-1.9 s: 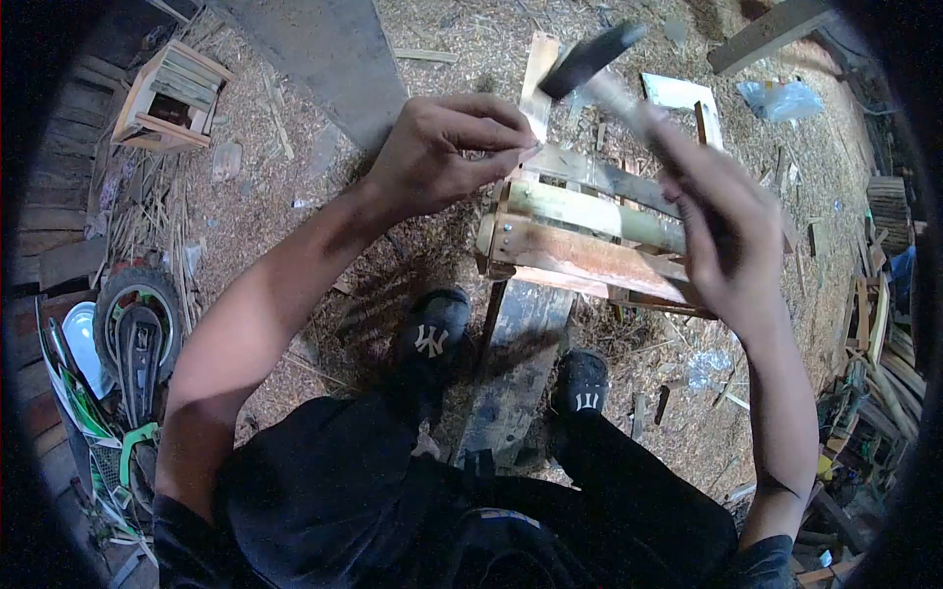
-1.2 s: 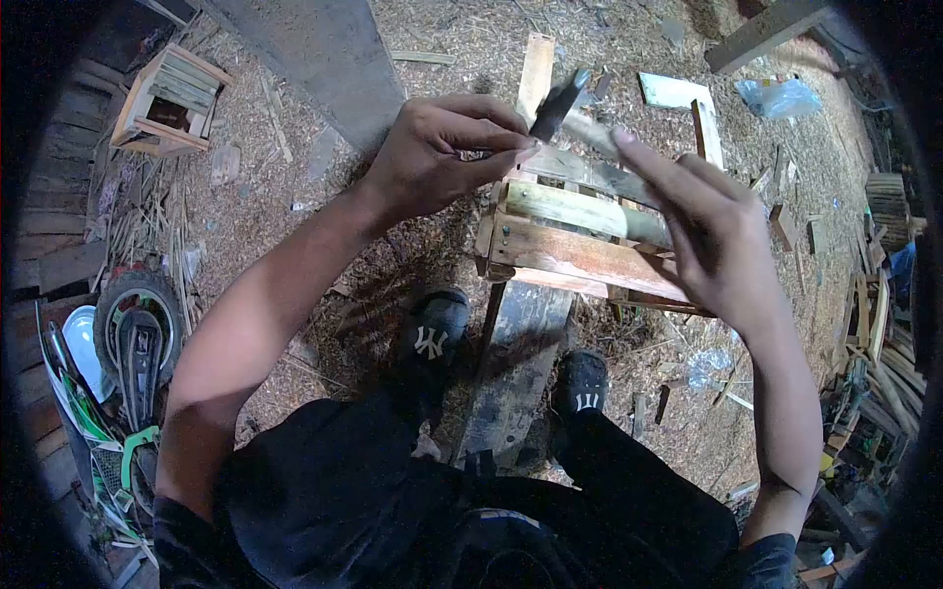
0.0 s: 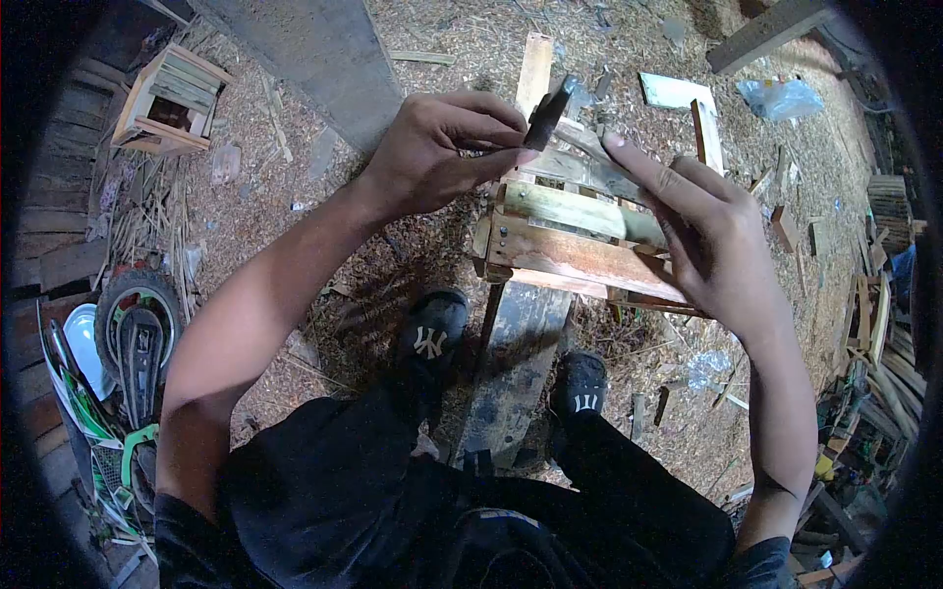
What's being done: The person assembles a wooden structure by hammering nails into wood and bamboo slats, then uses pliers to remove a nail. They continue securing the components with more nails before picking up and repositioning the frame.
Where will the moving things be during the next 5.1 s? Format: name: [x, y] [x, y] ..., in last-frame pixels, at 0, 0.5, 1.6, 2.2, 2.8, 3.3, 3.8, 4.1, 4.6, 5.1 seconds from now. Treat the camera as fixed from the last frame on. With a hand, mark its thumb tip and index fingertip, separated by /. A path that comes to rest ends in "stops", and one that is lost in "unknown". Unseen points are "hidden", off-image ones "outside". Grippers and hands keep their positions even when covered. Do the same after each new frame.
wooden-handled hammer: [597, 146] [593, 141] [609, 135] [650, 156] [652, 173] [627, 136] [617, 141] [613, 143] [613, 139] [690, 99]
left hand: [515, 161]/[525, 145] [515, 160]/[525, 147] [507, 161]/[521, 140] [536, 194]/[548, 127] [539, 151]/[538, 119] [538, 153]/[541, 125] [530, 154]/[538, 146] stops
right hand: [665, 203]/[621, 133] [670, 213]/[614, 149] [658, 208]/[611, 140] [674, 208]/[657, 148] [673, 208]/[658, 149] [679, 200]/[655, 126] [671, 208]/[638, 138] [673, 212]/[642, 137] [687, 214]/[644, 146] [712, 188]/[702, 94]

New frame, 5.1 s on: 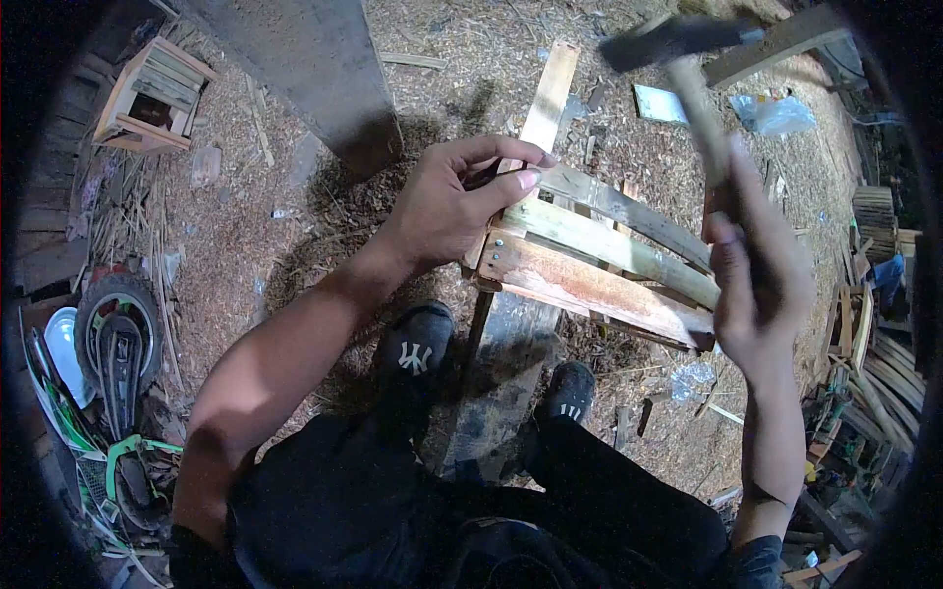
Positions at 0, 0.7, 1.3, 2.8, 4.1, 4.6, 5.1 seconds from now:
wooden-handled hammer: [710, 140] [634, 172] [689, 151] [680, 153] [645, 166] [659, 158] [636, 170]
left hand: [534, 182]/[545, 169] [530, 176]/[539, 162] [531, 184]/[536, 166] [525, 185]/[532, 173] [531, 180]/[536, 158] [533, 174]/[515, 122] [532, 176]/[514, 127]
right hand: [720, 230]/[727, 139] [686, 249]/[659, 179] [704, 231]/[702, 153] [699, 234]/[701, 153] [679, 254]/[656, 173] [688, 237]/[673, 157] [696, 245]/[667, 173]

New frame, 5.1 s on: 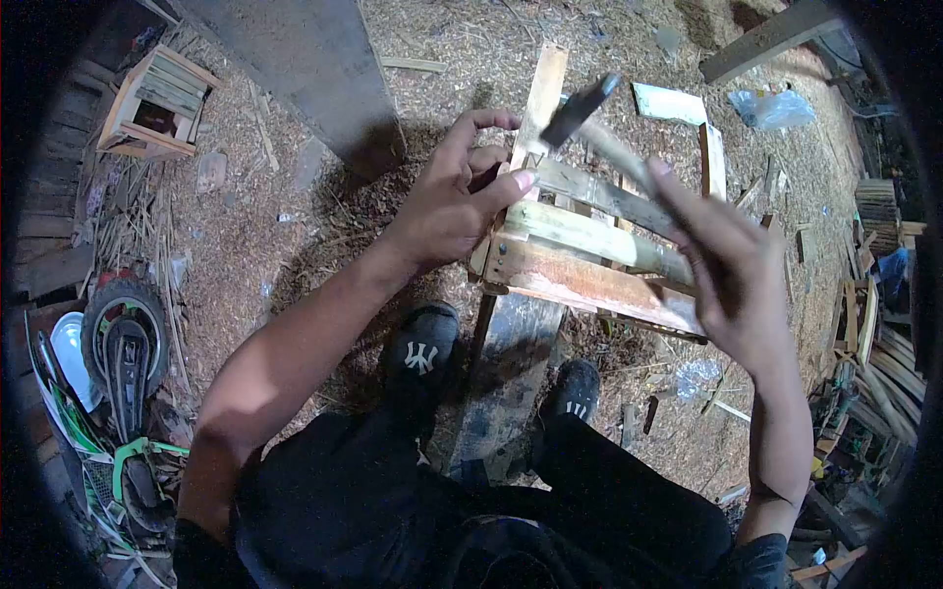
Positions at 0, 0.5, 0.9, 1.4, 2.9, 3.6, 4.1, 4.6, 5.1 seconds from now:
wooden-handled hammer: [631, 165] [710, 136] [621, 180] [734, 132] [670, 160] [734, 152] [666, 162] [627, 194] [631, 191]
left hand: [530, 174]/[512, 127] [531, 186]/[519, 136] [526, 179]/[517, 132] [533, 177]/[514, 131] [530, 176]/[513, 134] [530, 173]/[511, 133] [527, 176]/[508, 134] [542, 241]/[515, 147] [544, 254]/[528, 145]
right hand: [693, 237]/[661, 167] [714, 217]/[711, 142] [668, 253]/[641, 183] [730, 213]/[729, 136] [695, 236]/[691, 163] [715, 228]/[714, 157] [693, 237]/[688, 165] [664, 264]/[647, 194] [684, 273]/[661, 210]

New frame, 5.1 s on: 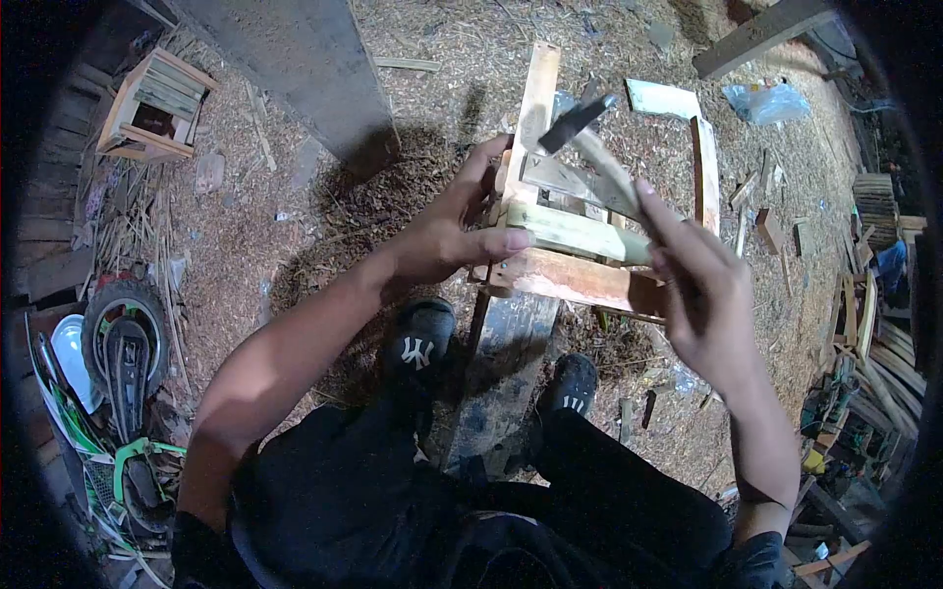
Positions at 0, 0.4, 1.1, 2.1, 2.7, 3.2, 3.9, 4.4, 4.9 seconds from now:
wooden-handled hammer: [619, 180] [715, 138] [612, 190] [618, 193] [676, 172] [672, 184] [697, 142] [720, 126] [677, 194]
wood and bamboo slat frame: [595, 237] [590, 233] [592, 232] [594, 234] [622, 244] [624, 242] [617, 236] [620, 243] [629, 257]
left hand: [531, 242]/[517, 139] [530, 240]/[511, 148] [533, 235]/[526, 167] [534, 235]/[523, 150] [570, 246]/[559, 152] [573, 251]/[550, 137] [561, 249]/[524, 111] [564, 263]/[529, 119] [572, 284]/[551, 129]
right hand: [674, 261]/[648, 198] [702, 249]/[687, 162] [673, 281]/[626, 205] [672, 252]/[653, 171] [693, 224]/[689, 169] [687, 217]/[678, 165] [695, 180]/[679, 161] [718, 130]/[704, 110] [690, 209]/[665, 187]

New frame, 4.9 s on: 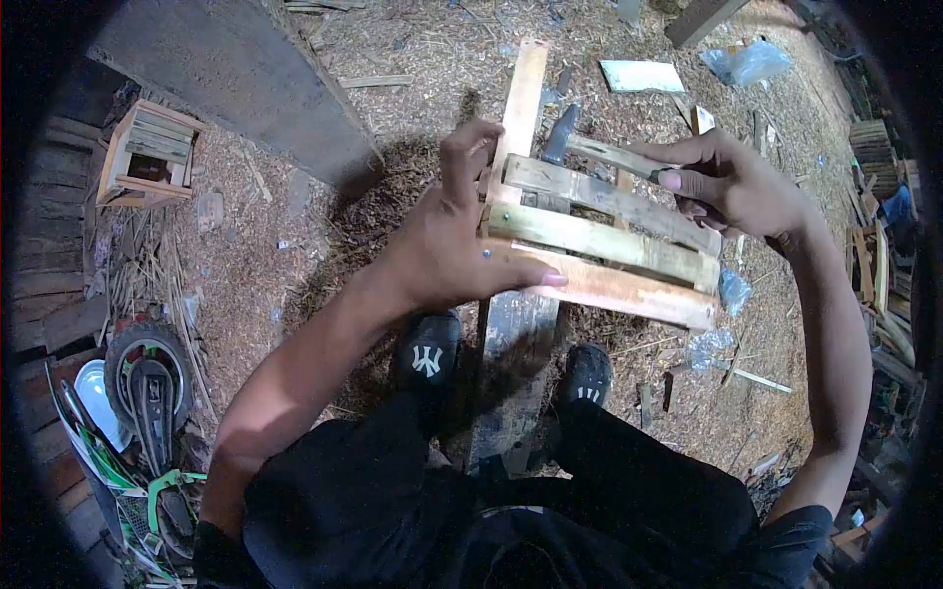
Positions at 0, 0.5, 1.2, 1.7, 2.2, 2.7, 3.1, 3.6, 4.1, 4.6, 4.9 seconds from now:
wooden-handled hammer: [648, 168] [681, 109] [666, 154] [664, 141] [676, 134] [664, 150] [645, 142] [631, 142] [653, 138] [726, 134] [713, 164]
wood and bamboo slat frame: [601, 240] [596, 228] [605, 231] [609, 237] [607, 232] [612, 237] [615, 231] [610, 232] [612, 221] [622, 189] [580, 186]
left hand: [550, 275]/[500, 126] [544, 263]/[494, 129] [557, 266]/[506, 131] [563, 263]/[515, 133] [555, 256]/[516, 132] [565, 261]/[518, 132] [563, 249]/[515, 130] [563, 248]/[504, 136] [495, 163]/[513, 162] [595, 138]/[571, 171] [666, 215]/[586, 186]
right hand: [663, 181]/[637, 162] [678, 150]/[655, 128] [689, 144]/[667, 119] [674, 174]/[647, 144] [684, 151]/[662, 131] [673, 189]/[648, 158] [624, 159]/[635, 153] [600, 206]/[635, 192] [630, 169]/[648, 177] [698, 143]/[691, 152] [691, 164]/[676, 171]

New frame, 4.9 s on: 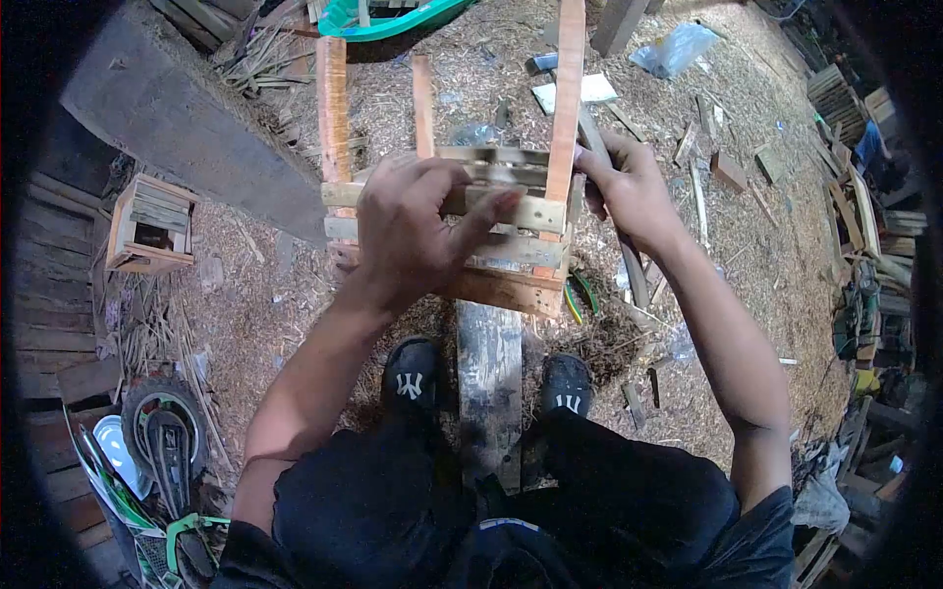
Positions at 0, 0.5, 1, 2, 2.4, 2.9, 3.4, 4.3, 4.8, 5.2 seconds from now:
wooden-handled hammer: [595, 147] [627, 206] [607, 262] [572, 280] [580, 239] [594, 238] [628, 243] [628, 296] [620, 307] [620, 307]
wood and bamboo slat frame: [464, 199] [468, 178] [469, 207] [472, 207] [461, 203] [441, 186] [476, 175] [551, 199] [528, 199] [526, 197]
left hand: [516, 198]/[462, 197] [505, 261]/[467, 225] [455, 280]/[459, 278] [458, 276]/[465, 274] [475, 265]/[458, 242] [457, 227]/[427, 194] [444, 194]/[425, 179] [427, 186]/[465, 182] [418, 165]/[481, 190] [424, 173]/[475, 173]
right hand: [569, 154]/[566, 166] [616, 215]/[614, 218] [610, 274]/[591, 246] [585, 288]/[554, 270] [581, 267]/[568, 235] [597, 248]/[591, 233] [628, 244]/[621, 252] [616, 280]/[625, 281] [598, 169]/[593, 148] [490, 180]/[496, 155]

